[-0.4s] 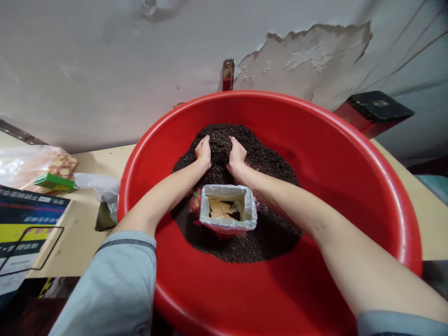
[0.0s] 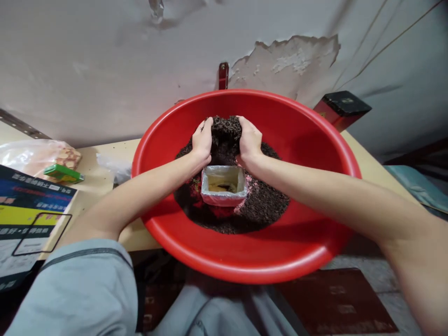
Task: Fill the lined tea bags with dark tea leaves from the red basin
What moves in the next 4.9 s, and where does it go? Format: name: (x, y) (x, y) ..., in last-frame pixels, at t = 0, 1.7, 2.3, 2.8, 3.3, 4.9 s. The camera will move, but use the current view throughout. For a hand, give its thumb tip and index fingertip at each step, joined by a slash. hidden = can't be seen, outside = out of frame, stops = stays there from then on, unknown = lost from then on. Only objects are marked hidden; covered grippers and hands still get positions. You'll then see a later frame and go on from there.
handful of dark tea leaves: (226, 131) (219, 156) (225, 132) (224, 172) hidden (217, 125)
left hand: (211, 118)/(214, 119) (211, 142)/(206, 142) (210, 116)/(215, 116) (218, 163)/(228, 155) (200, 139)/(189, 134) (202, 110)/(209, 111)

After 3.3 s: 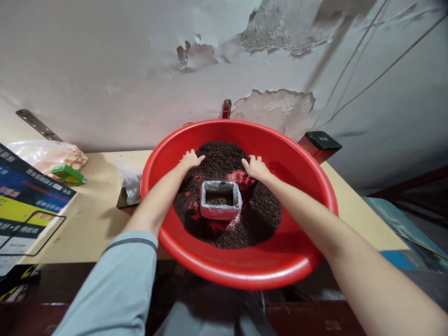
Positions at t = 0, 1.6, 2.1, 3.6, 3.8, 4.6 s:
handful of dark tea leaves: hidden (220, 145) (224, 169) (218, 161) (222, 153) hidden
left hand: (204, 155)/(194, 150) (210, 132)/(215, 133) (216, 154)/(216, 151) (211, 149)/(215, 150) (217, 144)/(218, 144) (214, 214)/(221, 182)
right hand: (242, 159)/(247, 157) (236, 136)/(231, 137) unknown

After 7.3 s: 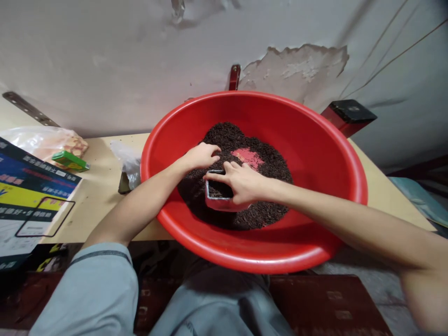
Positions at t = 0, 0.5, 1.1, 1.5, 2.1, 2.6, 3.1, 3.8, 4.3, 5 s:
red tea tin with plastic liner: (223, 192) (230, 184) (233, 192) stops
left hand: (216, 156)/(220, 151) (222, 153)/(218, 157) (212, 172)/(216, 175) (208, 177)/(212, 180) (202, 166)/(196, 162) (202, 171)/(197, 164) (203, 171)/(201, 161) (207, 171)/(207, 161) (203, 169)/(201, 162) (205, 169)/(204, 160)
right hand: (220, 199)/(205, 172) (235, 173)/(227, 152) (250, 177)/(245, 182) (246, 181)/(245, 187) (234, 164)/(241, 144) (218, 171)/(213, 161) (229, 154)/(223, 150) (220, 161)/(220, 158) (217, 177)/(212, 165) (226, 154)/(223, 151)

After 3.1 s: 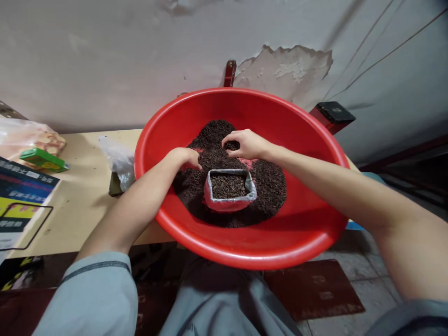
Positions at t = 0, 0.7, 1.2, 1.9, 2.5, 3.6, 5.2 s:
left hand: (201, 170)/(198, 160) (204, 170)/(204, 160) (201, 168)/(198, 161) (202, 168)/(201, 159) (203, 170)/(202, 160) (204, 173)/(207, 165) (209, 173)/(210, 163)
right hand: (227, 153)/(220, 149) (222, 160)/(220, 157) (213, 176)/(207, 164) (227, 153)/(222, 150) (215, 204)/(204, 178) (218, 221)/(201, 184) (232, 155)/(233, 152)

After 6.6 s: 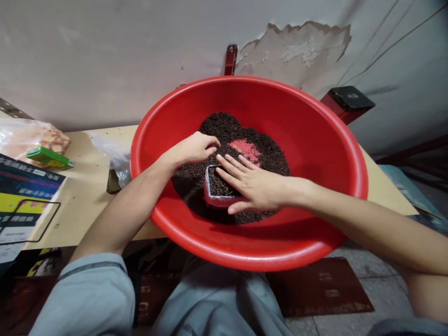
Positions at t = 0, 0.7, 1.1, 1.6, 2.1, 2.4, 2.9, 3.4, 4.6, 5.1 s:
left hand: (214, 148)/(219, 147) (221, 200)/(233, 174) (226, 198)/(237, 171) (230, 199)/(236, 171) (227, 204)/(235, 171) (224, 204)/(235, 170) (218, 196)/(227, 168) (226, 183)/(236, 166) (221, 195)/(225, 189) (218, 163)/(223, 164)
right hand: (230, 211)/(214, 168) (254, 203)/(243, 190) (259, 204)/(255, 195) (253, 197)/(245, 185) (248, 208)/(237, 188) (242, 199)/(244, 189) (250, 191)/(236, 172) (252, 190)/(238, 174) (235, 204)/(228, 192) (241, 164)/(238, 166)

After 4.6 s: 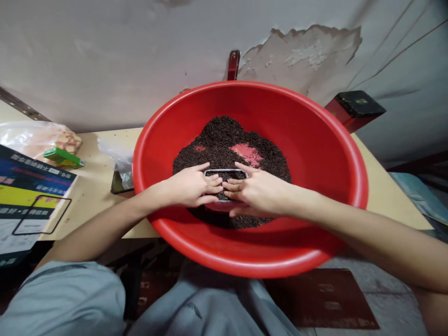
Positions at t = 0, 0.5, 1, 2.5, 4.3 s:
left hand: (216, 201)/(221, 194) (216, 169)/(220, 170) (218, 159)/(215, 159) (229, 184)/(231, 190) (200, 168)/(201, 159)
right hand: (229, 210)/(224, 198) (237, 171)/(235, 173) (241, 187)/(250, 185) (240, 181)/(236, 182) (249, 159)/(246, 160)

